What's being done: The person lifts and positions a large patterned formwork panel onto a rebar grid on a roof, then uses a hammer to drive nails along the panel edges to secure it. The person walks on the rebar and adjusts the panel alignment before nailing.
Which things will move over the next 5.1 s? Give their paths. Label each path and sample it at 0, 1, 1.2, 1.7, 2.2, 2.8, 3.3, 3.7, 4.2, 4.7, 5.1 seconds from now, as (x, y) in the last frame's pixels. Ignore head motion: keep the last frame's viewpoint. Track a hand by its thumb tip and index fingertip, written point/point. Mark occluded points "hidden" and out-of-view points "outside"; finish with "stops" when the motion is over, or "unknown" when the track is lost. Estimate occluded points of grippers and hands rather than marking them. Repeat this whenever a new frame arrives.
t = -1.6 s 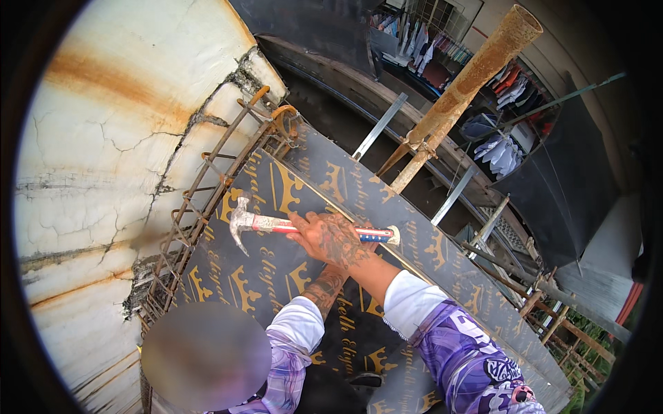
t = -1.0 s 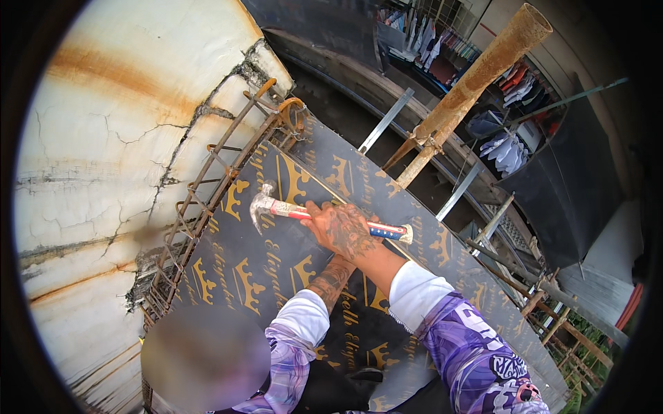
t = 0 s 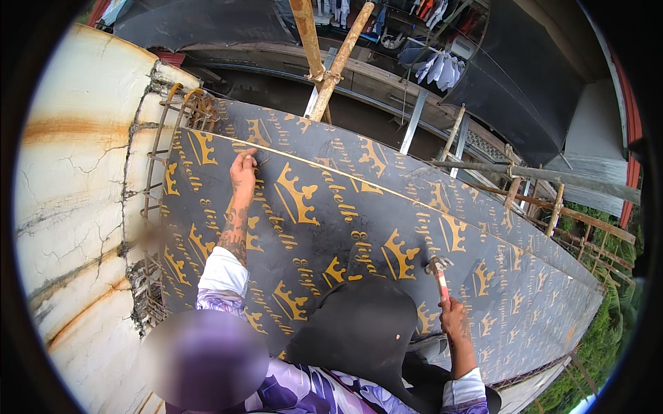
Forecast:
claw hammer with red, white and blue handle: (444, 292) (425, 302) (419, 302) (437, 314) (469, 297) (486, 283) (460, 302) (458, 301) (482, 280) (485, 270) (480, 270)
left hand: (251, 153)/(258, 152) (459, 237)/(463, 237) (474, 238)/(474, 237) (482, 236)/(484, 234) (480, 237)/(482, 234) (477, 235)/(477, 234) (474, 204)/(472, 196) (467, 193)/(465, 188) (470, 202)/(469, 197) stops
right hand: (445, 298)/(445, 307) (426, 307)/(418, 310) (421, 307)/(410, 308) (433, 319)/(428, 314) (462, 309)/(460, 304) (480, 292)/(482, 285) (450, 313)/(449, 309) (452, 311)/(454, 303) (477, 292)/(471, 291) (480, 283)/(475, 287) (474, 284)/(469, 288)

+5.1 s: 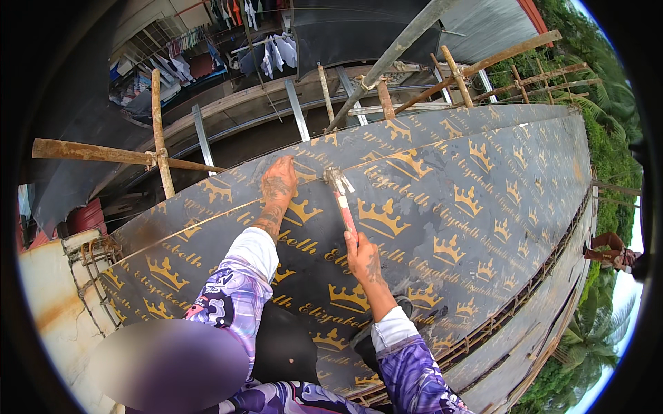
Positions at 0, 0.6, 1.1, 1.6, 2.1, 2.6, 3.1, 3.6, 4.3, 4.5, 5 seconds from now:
claw hammer with red, white and blue handle: (347, 217) (392, 247) (342, 220) (350, 213) (348, 189) (347, 181) (269, 210) (107, 289) (130, 294) (148, 301) (142, 305)
left hand: (289, 164)/(289, 160) (289, 162)/(289, 159) (288, 163)/(288, 160) (252, 184)/(259, 182) (189, 358)/(193, 354) outside (194, 394)/(194, 391) (145, 330)/(146, 327) (105, 293)/(107, 290) (106, 288)/(107, 284) (99, 281)/(101, 281)
right hand: (347, 238)/(354, 244) (362, 246)/(357, 248) (340, 237)/(346, 245) (353, 226)/(368, 245) (350, 190)/(375, 203) (332, 186)/(363, 189) (269, 228)/(301, 233) (109, 295)/(117, 283) (129, 301)/(145, 297) (146, 309)/(163, 309) (140, 313)/(160, 317)

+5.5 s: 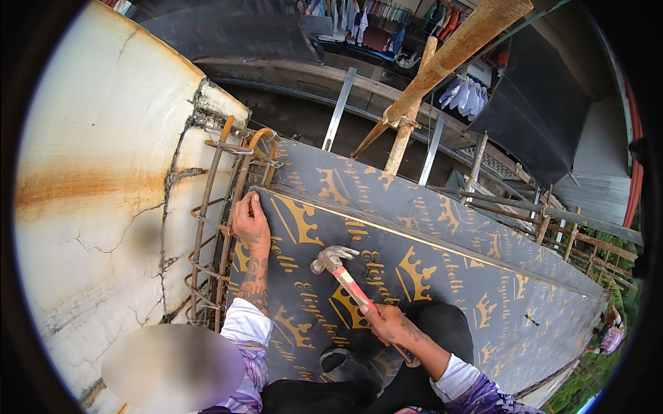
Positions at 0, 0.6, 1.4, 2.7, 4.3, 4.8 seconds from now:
claw hammer with red, white and blue handle: (355, 292) (337, 255) (291, 217) (297, 217) (340, 253) (256, 379)
left hand: (255, 196)/(254, 193) (261, 194)/(259, 193) (264, 192)/(261, 190) (260, 216)/(256, 213) outside outside
right hand: (364, 307)/(371, 320) (348, 280)/(353, 264) (305, 241)/(315, 233) (310, 234)/(325, 232) (347, 260)/(377, 255) (262, 385)/(277, 376)

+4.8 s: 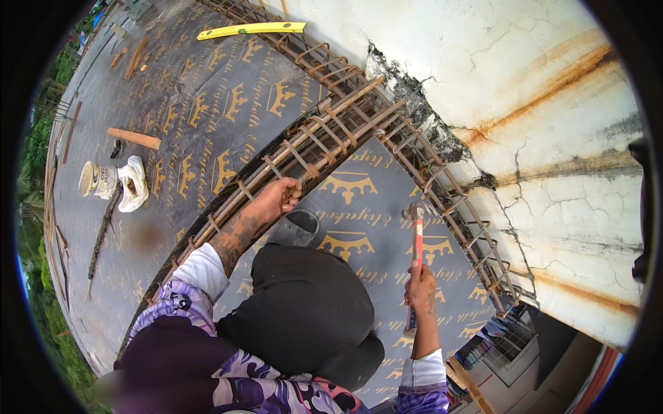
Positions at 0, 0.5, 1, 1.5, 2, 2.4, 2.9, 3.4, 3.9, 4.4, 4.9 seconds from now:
claw hammer with red, white and blue handle: (417, 252) (400, 183) (401, 174) (395, 184) (380, 199) (418, 222) (421, 213) (418, 213) (422, 218) stops
handful of small nails: (289, 196) (306, 190) (323, 185) (338, 180) (350, 168) (361, 171) (370, 173) (367, 180) hidden hidden hidden
left hand: (294, 182)/(298, 190) (360, 182)/(360, 180) (360, 174)/(357, 166) (346, 173)/(349, 177) (359, 165)/(361, 165) (368, 169)/(372, 170) (373, 170)/(373, 173) (375, 178)/(380, 179) (374, 167)/(381, 166) (384, 188)/(393, 188) (385, 179)/(388, 182)
right hand: (417, 263)/(412, 278) (400, 186)/(401, 211) (401, 177)/(406, 202) (391, 193)/(395, 213) (374, 211)/(377, 225) (415, 235)/(416, 254) (419, 226)/(429, 239) (415, 224)/(425, 237) (422, 229)/(427, 248) stops

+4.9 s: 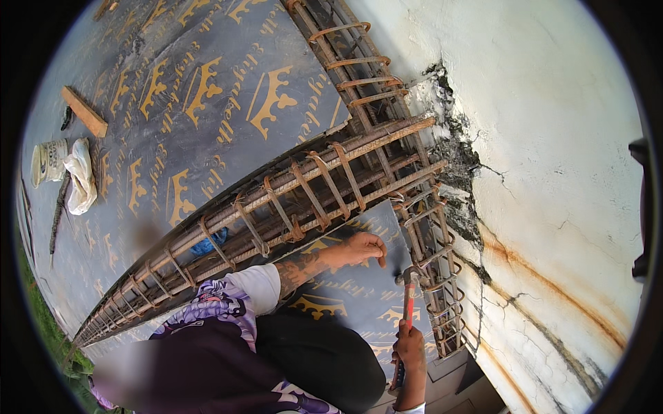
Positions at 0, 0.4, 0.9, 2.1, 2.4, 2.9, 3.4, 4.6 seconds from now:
claw hammer with red, white and blue handle: (408, 310) (403, 312) (398, 314) (396, 261) (390, 259) (397, 245) (424, 266) (396, 252)
left hand: (382, 254)/(384, 257) (381, 237)/(383, 234) (382, 218)/(381, 214) (381, 209)/(379, 205) (361, 231)/(367, 224) stops
right hand: (404, 320)/(397, 339) (398, 320)/(391, 339) (392, 324)/(383, 337) (384, 286)/(386, 290) (378, 281)/(380, 285) (384, 272)/(386, 276) (402, 281)/(391, 284) (382, 272)/(382, 276)

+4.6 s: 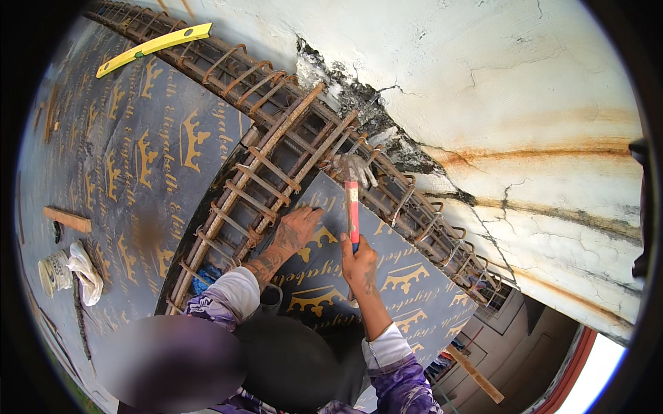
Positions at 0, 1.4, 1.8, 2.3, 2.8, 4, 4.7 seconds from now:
claw hammer with red, white and blue handle: (353, 215) (392, 298) (385, 281) (399, 303) (411, 294) (194, 372) (175, 379)
left hand: (317, 216)/(323, 207) (175, 293)/(174, 284) outside/(147, 411) (177, 410)/(176, 408) (190, 399)/(191, 398) (199, 375)/(204, 376) (191, 378)/(191, 377)
right hand: (347, 239)/(353, 244) (391, 307)/(406, 316) (384, 283)/(396, 297) (394, 300)/(406, 317) (400, 287)/(407, 300) (198, 378)/(210, 376) (182, 386)/(187, 379)

